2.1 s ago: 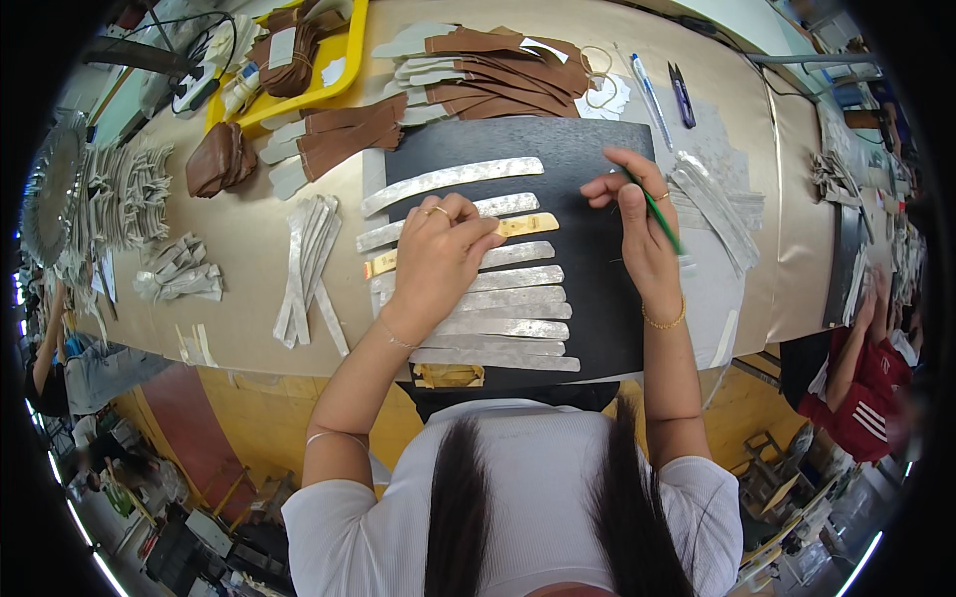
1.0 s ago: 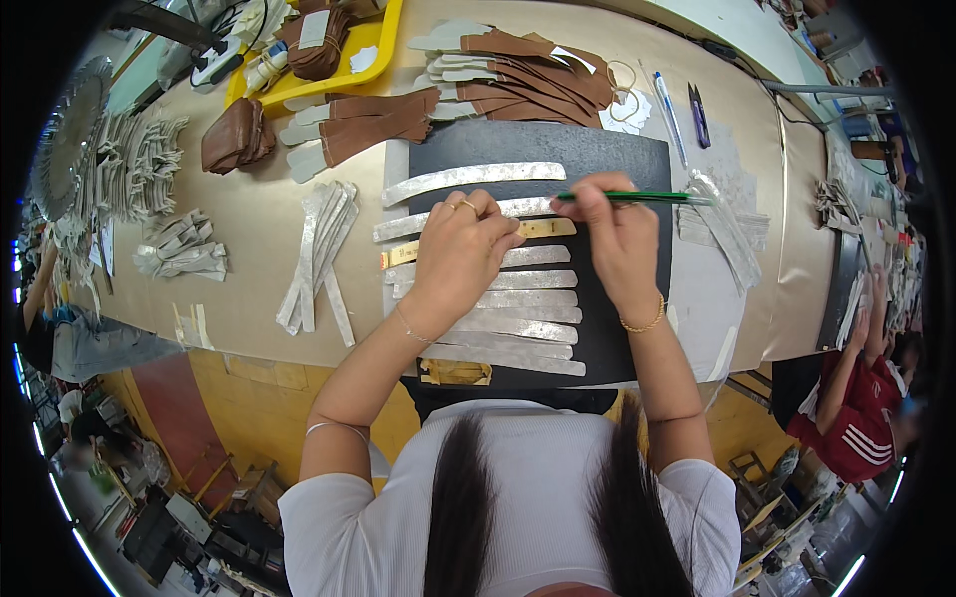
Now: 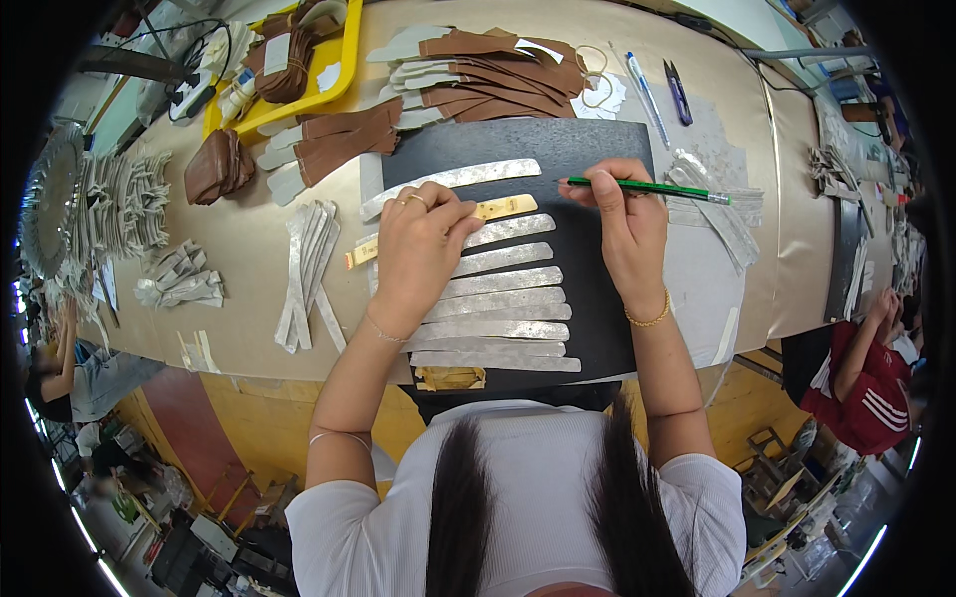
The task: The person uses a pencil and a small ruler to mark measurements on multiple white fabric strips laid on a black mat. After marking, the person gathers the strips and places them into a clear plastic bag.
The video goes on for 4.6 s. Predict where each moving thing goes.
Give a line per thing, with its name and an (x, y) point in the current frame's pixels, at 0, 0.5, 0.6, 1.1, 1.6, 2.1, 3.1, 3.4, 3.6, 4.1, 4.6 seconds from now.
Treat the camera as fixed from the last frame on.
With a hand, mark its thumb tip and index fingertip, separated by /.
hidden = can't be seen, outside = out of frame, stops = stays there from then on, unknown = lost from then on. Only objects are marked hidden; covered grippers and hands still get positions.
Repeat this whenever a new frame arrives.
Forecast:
green pencil: (645, 187) (569, 187) (546, 184) (517, 184) (612, 244) (644, 443) (735, 242) (743, 236) (701, 219) (528, 136) (581, 129)
yellow ruler template: (439, 221) (434, 222) (435, 221) (440, 221) (426, 197) (437, 169) (442, 180) stops
left hand: (474, 223)/(469, 209) (478, 220)/(472, 206) (479, 220)/(474, 210) (482, 219)/(471, 208) (457, 201)/(451, 189) (469, 175)/(462, 164) (483, 182)/(475, 173) (479, 181)/(474, 168) (480, 182)/(476, 168) (481, 179)/(476, 168) (484, 174)/(475, 164)
right hand: (594, 171)/(583, 177) (516, 194)/(521, 194) (499, 196)/(509, 196) (479, 202)/(495, 200) (544, 249)/(506, 236) (670, 515)/(677, 500) (745, 239)/(726, 163) (753, 230)/(728, 153) (667, 193)/(618, 144) (483, 151)/(498, 156) (526, 129)/(523, 130)

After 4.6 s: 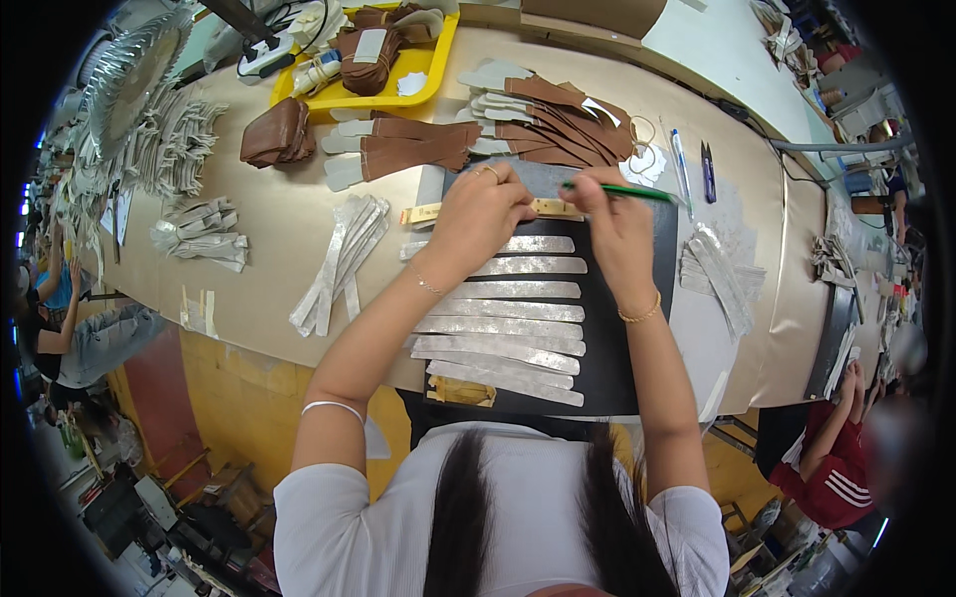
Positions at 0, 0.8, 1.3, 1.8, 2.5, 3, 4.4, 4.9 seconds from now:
green pencil: (624, 190) (619, 252) (621, 269) (628, 282) (624, 288) (626, 293) (632, 314) (633, 312)
yellow ruler template: (493, 207) (490, 173) stops
left hand: (528, 211)/(522, 200) (510, 227)/(503, 212) (508, 246)/(502, 231) (498, 258)/(493, 240) (509, 271)/(508, 247) (513, 293)/(513, 268) (515, 324)/(515, 295) (518, 328)/(524, 304)
right hand: (580, 180)/(574, 179) (605, 232)/(603, 215) (609, 248)/(607, 233) (619, 257)/(616, 246) (616, 265)/(613, 255) (615, 270)/(612, 260) (623, 289)/(620, 280) (624, 287)/(621, 278)

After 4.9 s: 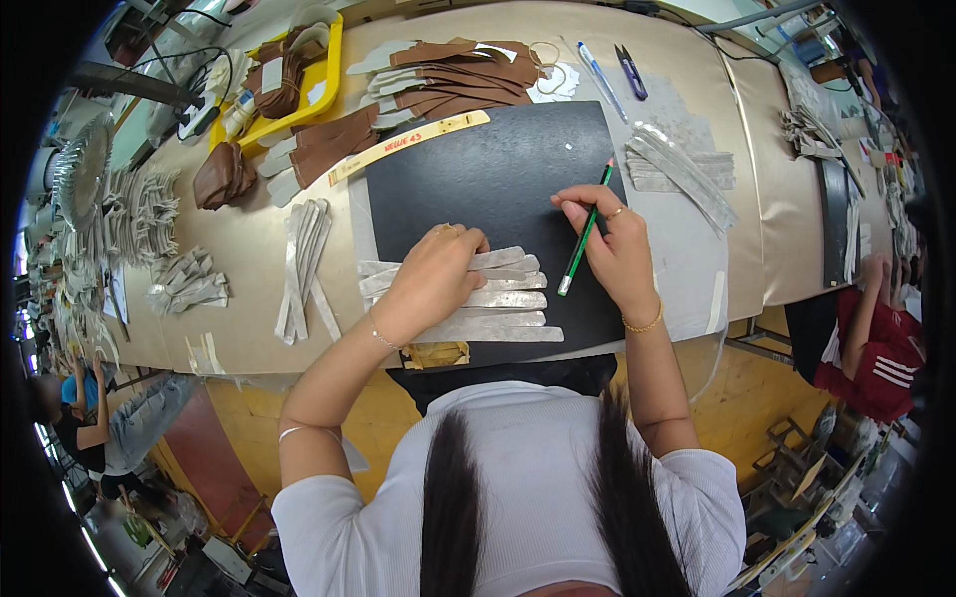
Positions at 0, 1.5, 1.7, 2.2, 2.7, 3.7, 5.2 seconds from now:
green pencil: (587, 228) (541, 290) (541, 294) (427, 379) (548, 321) (625, 309) (736, 268)
bunch of white fabric strips: (460, 288) (391, 206) (323, 187) (135, 276) (442, 333) (467, 331) (662, 232)
left hand: (482, 280)/(480, 254) (404, 236)/(402, 192) (346, 210)/(347, 179) (158, 265)/(156, 251) (432, 353)/(439, 315) (496, 345)/(500, 312) (581, 181)/(605, 178)
right hand: (568, 205)/(563, 197) (522, 299)/(526, 283) (525, 299)/(527, 287) (420, 396)/(416, 386) (533, 322)/(537, 308) (604, 294)/(609, 282) (706, 241)/(697, 239)

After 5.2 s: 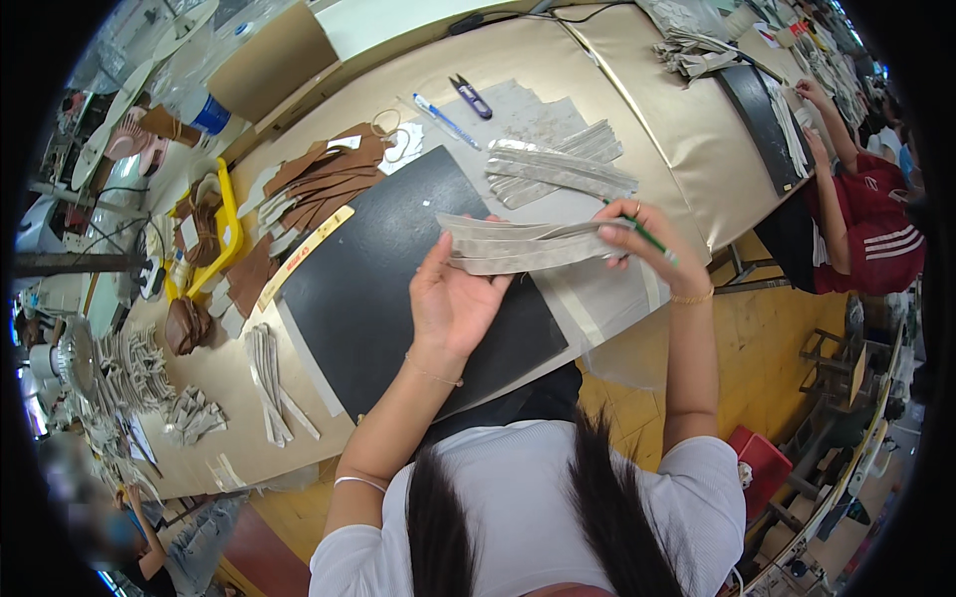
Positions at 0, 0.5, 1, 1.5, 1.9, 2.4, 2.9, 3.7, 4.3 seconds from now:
green pencil: (645, 236) (625, 135) (604, 196) (608, 206) (568, 230) (516, 287) (409, 359) (476, 261) (447, 328)
bunch of white fabric strips: (530, 245) (577, 195) (578, 192) (586, 170) stops
bunch of white fabric strips: (269, 382) (269, 382) (269, 382) (269, 382) (272, 376) (262, 381) (297, 360) (381, 344) (359, 336)
left hand: (441, 232)/(471, 215) (521, 221)/(530, 208) (511, 334)/(508, 294) (267, 383)/(250, 381) (291, 366)/(266, 369) (274, 368)/(263, 363) (298, 342)/(302, 307) (386, 319)/(391, 292) (367, 321)/(365, 283)
right hand: (597, 226)/(594, 225) (589, 141)/(607, 146) (582, 187)/(583, 172) (579, 194)/(566, 185) (538, 211)/(531, 204) (475, 268)/(471, 254) (369, 381)/(361, 328) (436, 258)/(441, 254) (410, 329)/(411, 310)

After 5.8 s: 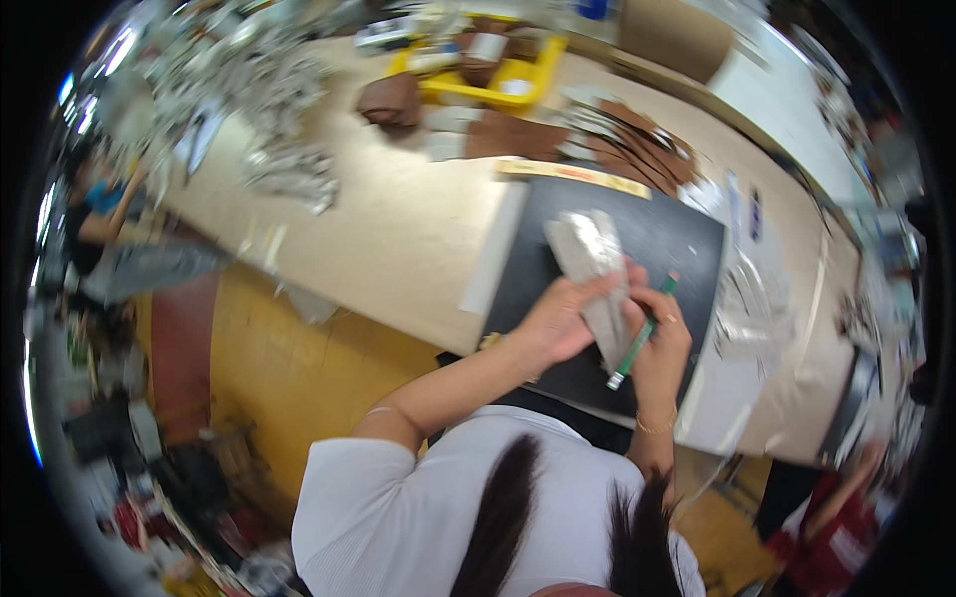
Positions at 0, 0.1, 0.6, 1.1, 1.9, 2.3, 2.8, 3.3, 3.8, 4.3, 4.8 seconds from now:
green pencil: (644, 330) (646, 331) (662, 366) (755, 396) (754, 390) (753, 391) (720, 363) (749, 369) (702, 337) (652, 329) (607, 320)
bunch of white fabric strips: (595, 284) (597, 279) (636, 299) (754, 335) (748, 327) (748, 325) (758, 332) (752, 327) stops
bunch of white fabric strips: (291, 172) (291, 172) (291, 172) (291, 172) (291, 172) (291, 172) (291, 172) (291, 172) (298, 172) (293, 180) (570, 269)
left hand: (611, 274)/(623, 259) (615, 278)/(626, 261) (630, 271)/(644, 258) (760, 277)/(760, 278) (707, 313)/(724, 297) (720, 310)/(716, 299) (715, 310)/(727, 288) (367, 172)/(360, 157) (270, 178)/(274, 154) (290, 182)/(310, 153) (574, 257)/(600, 262)
right hand: (625, 306)/(632, 297) (617, 312)/(633, 295) (632, 346)/(653, 335) (742, 374)/(753, 373) (757, 364)/(758, 375) (756, 366)/(760, 373) (707, 347)/(726, 339) (741, 349)/(756, 340) (688, 320)/(704, 301) (624, 299)/(623, 289) (594, 299)/(598, 277)

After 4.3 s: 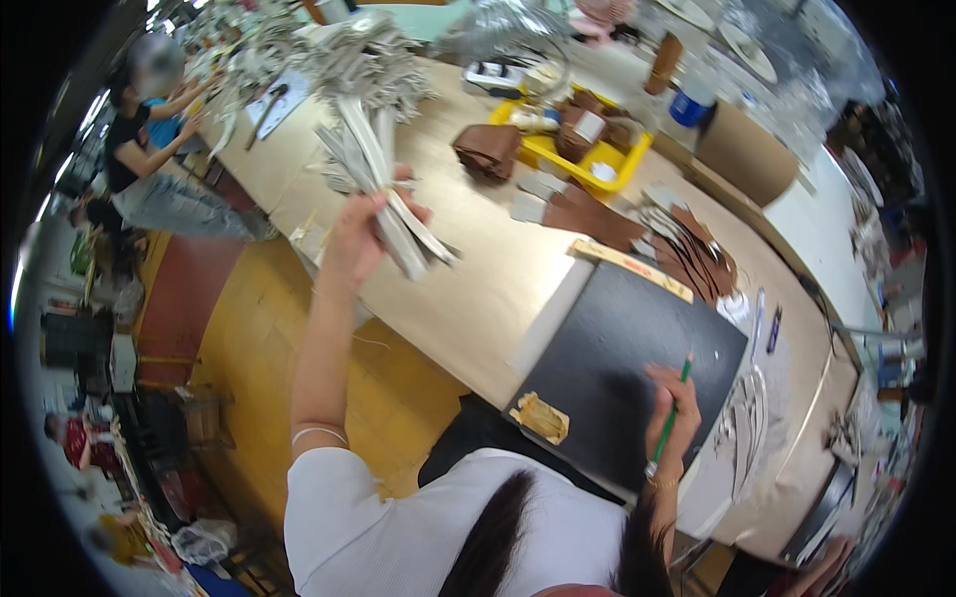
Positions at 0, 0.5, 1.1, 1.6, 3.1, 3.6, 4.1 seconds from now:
green pencil: (671, 415) (637, 400) (655, 427) (742, 345) (748, 421) (711, 410) (635, 357)
bunch of white fabric strips: (381, 194) (615, 350) (603, 335) (569, 293) (587, 336) (557, 342) (532, 352)
single white fabric strip: hidden hidden hidden hidden (756, 390) (703, 387) (621, 329)
left hand: (382, 196)/(403, 173) (621, 340)/(638, 348) (588, 283)/(598, 299) (580, 284)/(585, 273) (599, 303)/(613, 307) (558, 314)/(570, 303) (538, 337)/(538, 300)
right hand: (653, 386)/(654, 376) (630, 381)/(638, 362) (611, 425)/(625, 425) (730, 329)/(734, 327) (734, 381)/(743, 380) (687, 379)/(700, 391) (601, 355)/(617, 339)

